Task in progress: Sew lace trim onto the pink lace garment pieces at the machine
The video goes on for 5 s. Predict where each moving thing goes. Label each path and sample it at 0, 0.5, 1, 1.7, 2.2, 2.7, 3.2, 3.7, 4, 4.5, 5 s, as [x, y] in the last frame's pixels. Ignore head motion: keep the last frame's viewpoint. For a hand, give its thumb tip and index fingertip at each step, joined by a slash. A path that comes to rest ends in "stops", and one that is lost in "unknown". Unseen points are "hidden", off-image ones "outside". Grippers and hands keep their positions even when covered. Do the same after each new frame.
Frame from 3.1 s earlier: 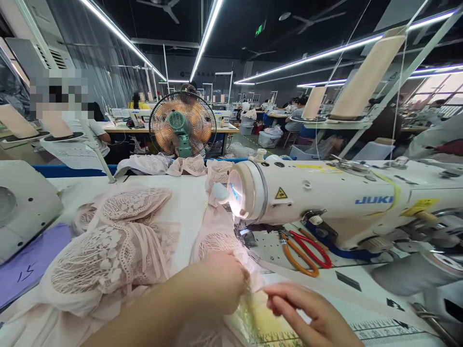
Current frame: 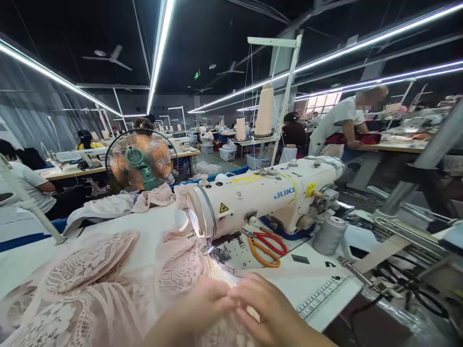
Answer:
pink lace bra piece: [195, 289] [198, 297] [201, 301] [202, 299] [202, 294] [205, 290] [202, 283] [201, 281] [199, 279] [201, 277] [201, 272]
left hand: [236, 306]/[223, 315] [193, 266]/[193, 274] [207, 284]/[207, 290] [213, 277]/[208, 275] [212, 271]/[208, 264] [230, 329]/[208, 278] [202, 307]/[193, 258] [195, 293]/[189, 249] [190, 276]/[186, 241] [184, 261]/[182, 237] [241, 343]/[234, 314]
right hand: [242, 309]/[233, 303] [231, 311]/[221, 308] [237, 305]/[223, 295] [231, 287]/[220, 276] [230, 282]/[220, 273] [236, 301]/[237, 308] [234, 288]/[220, 275] [243, 295]/[219, 266] [245, 298]/[218, 270] [241, 294]/[219, 271] unknown

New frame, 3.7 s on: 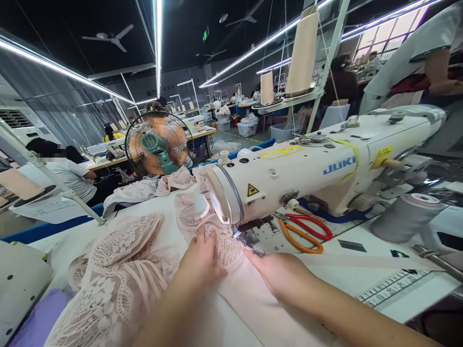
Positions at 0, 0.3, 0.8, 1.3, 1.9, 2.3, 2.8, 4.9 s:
pink lace bra piece: [228, 262] [225, 260] [227, 258] [227, 254] [222, 247] [218, 241] [215, 239] [209, 211]
pink lace bra piece: [116, 281] [116, 281] [116, 281] [116, 281] [116, 281] [116, 281] [116, 281] [123, 300]
left hand: [222, 273]/[212, 231] [216, 257]/[208, 223] [208, 242]/[204, 219] [276, 329]/[266, 298] [237, 289]/[247, 275] [228, 278]/[240, 262] [229, 277]/[240, 265] [116, 276]/[110, 273]

